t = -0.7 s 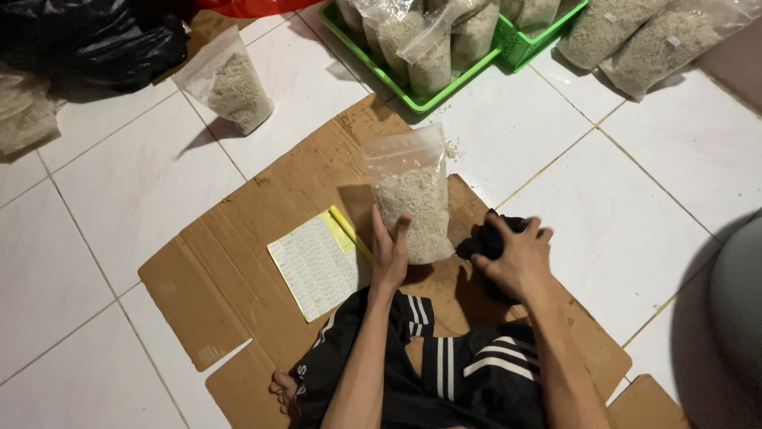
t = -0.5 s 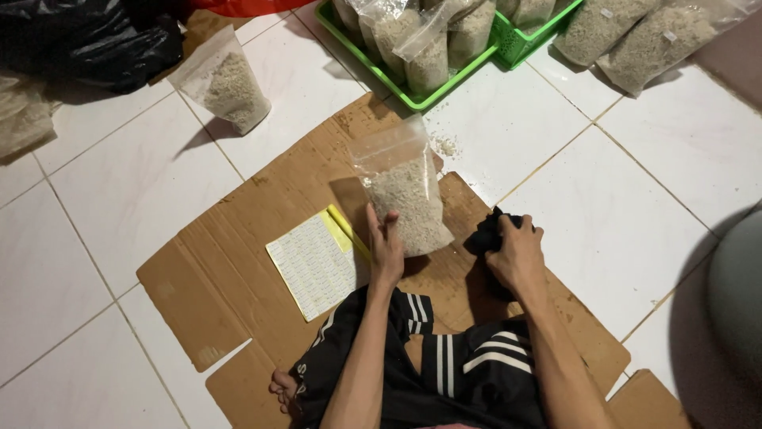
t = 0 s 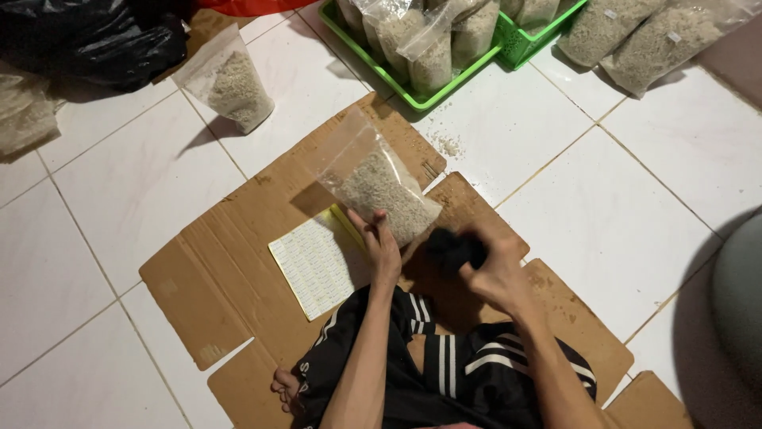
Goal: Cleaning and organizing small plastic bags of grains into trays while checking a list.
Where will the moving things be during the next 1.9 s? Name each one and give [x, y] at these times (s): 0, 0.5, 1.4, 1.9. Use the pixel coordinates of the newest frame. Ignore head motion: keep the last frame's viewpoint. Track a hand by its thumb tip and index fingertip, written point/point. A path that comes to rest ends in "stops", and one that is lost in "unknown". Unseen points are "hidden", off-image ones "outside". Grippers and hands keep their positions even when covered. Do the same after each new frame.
clear zip bag of grains: [379, 181] [368, 182] [349, 186] [360, 188]
black cloth: [456, 250] [491, 217] [458, 268] [488, 183]
left hand: [381, 212]/[351, 211] [373, 208]/[344, 211] [340, 210]/[327, 217] [348, 208]/[334, 216]
right hand: [463, 262]/[466, 232] [501, 227]/[511, 202] [473, 262]/[456, 229] [510, 198]/[502, 164]

